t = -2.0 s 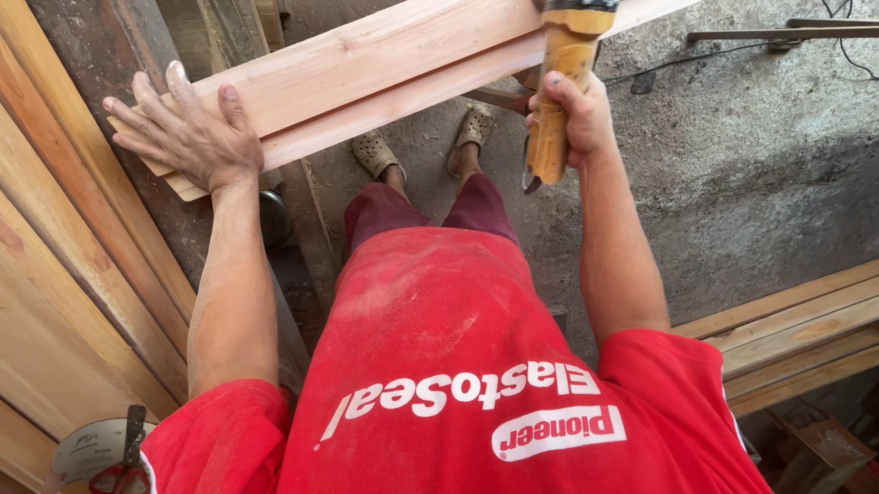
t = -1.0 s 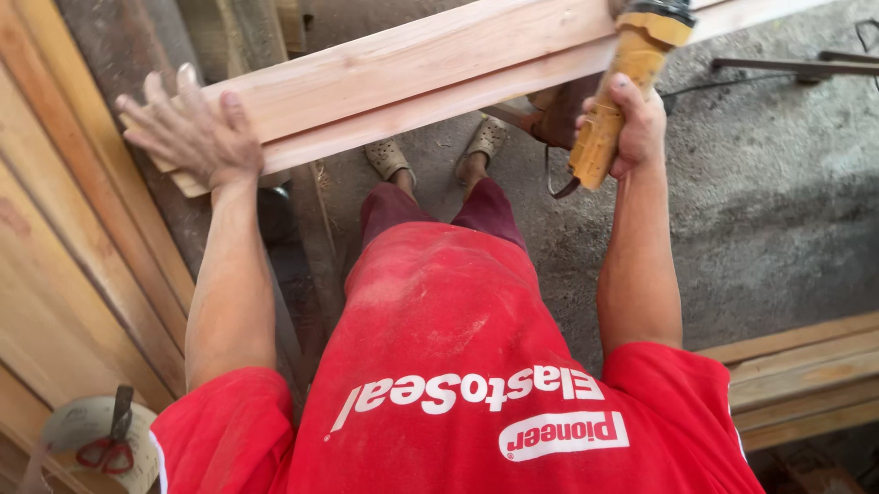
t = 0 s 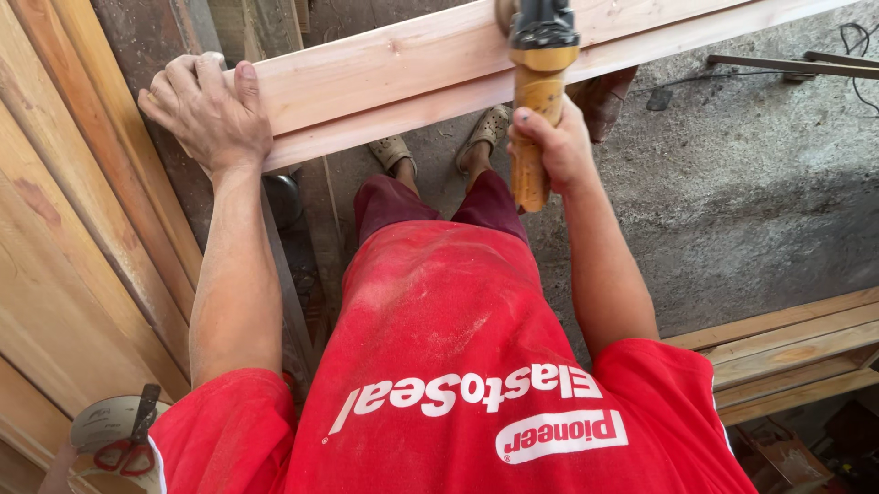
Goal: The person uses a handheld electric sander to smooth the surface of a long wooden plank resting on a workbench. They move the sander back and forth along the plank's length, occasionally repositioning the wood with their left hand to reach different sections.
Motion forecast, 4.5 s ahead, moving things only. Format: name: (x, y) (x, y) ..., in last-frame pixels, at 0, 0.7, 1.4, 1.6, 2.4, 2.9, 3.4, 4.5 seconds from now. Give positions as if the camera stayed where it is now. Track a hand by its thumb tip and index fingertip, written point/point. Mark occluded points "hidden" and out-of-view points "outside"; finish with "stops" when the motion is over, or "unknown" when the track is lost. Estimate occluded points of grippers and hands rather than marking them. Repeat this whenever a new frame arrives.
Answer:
yellow and black electric sander: (540, 85) (613, 82) (373, 136) (430, 129) (466, 122) (579, 95) (665, 71) (685, 46)
left hand: (242, 66)/(222, 71) (349, 109)/(277, 71) (364, 146)/(405, 170) (418, 138)/(450, 159) (462, 131)/(481, 152) (583, 97)/(573, 129) (622, 110)/(594, 116) (326, 23)/outside
right hand: (520, 110)/(526, 101) (592, 108)/(590, 99) (368, 177)/(377, 150) (427, 169)/(430, 147) (462, 159)/(463, 135) (567, 130)/(565, 108) (641, 95)/(637, 84) (658, 88)/(655, 69)

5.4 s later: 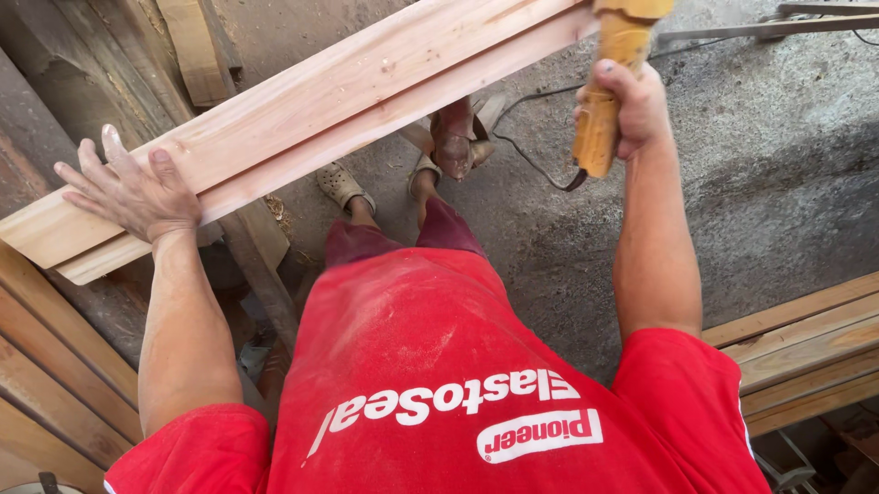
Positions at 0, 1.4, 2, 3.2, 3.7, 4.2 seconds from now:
yellow and black electric sander: (621, 49) (515, 81) (488, 87) (382, 166) (560, 74) (484, 103)
left hand: (159, 146)/(108, 128) (142, 147)/(95, 127) (200, 153)/(142, 167) (388, 190)/(421, 190) (327, 194)/(302, 179) unknown
right hand: (600, 72)/(600, 64) (508, 120)/(508, 104) (482, 126)/(484, 114) (393, 205)/(393, 180) (549, 112)/(550, 96) (474, 135)/(480, 118)

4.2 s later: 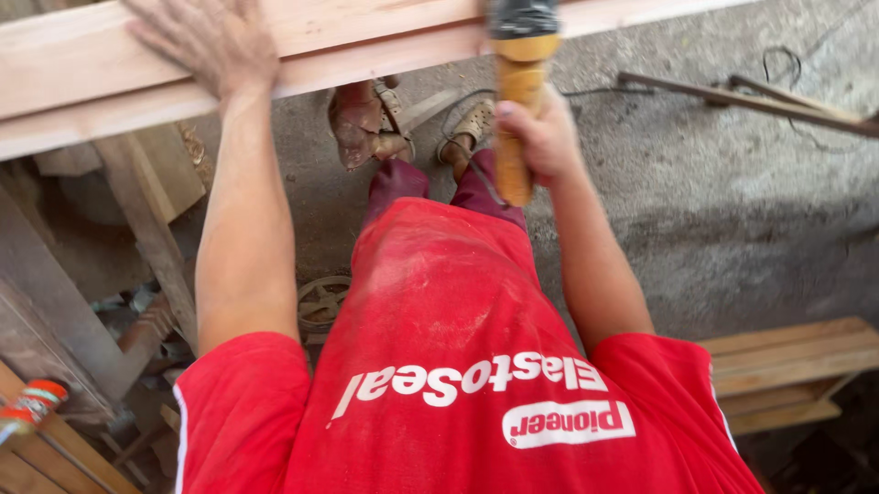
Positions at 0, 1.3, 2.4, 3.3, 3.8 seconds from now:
yellow and black electric sander: (522, 75) (644, 81) (509, 75) (578, 45) (716, 32)
right hand: (506, 106)/(510, 91) (624, 103)/(622, 89) (498, 106)/(506, 93) (554, 74)/(558, 64) (698, 45)/(692, 39)

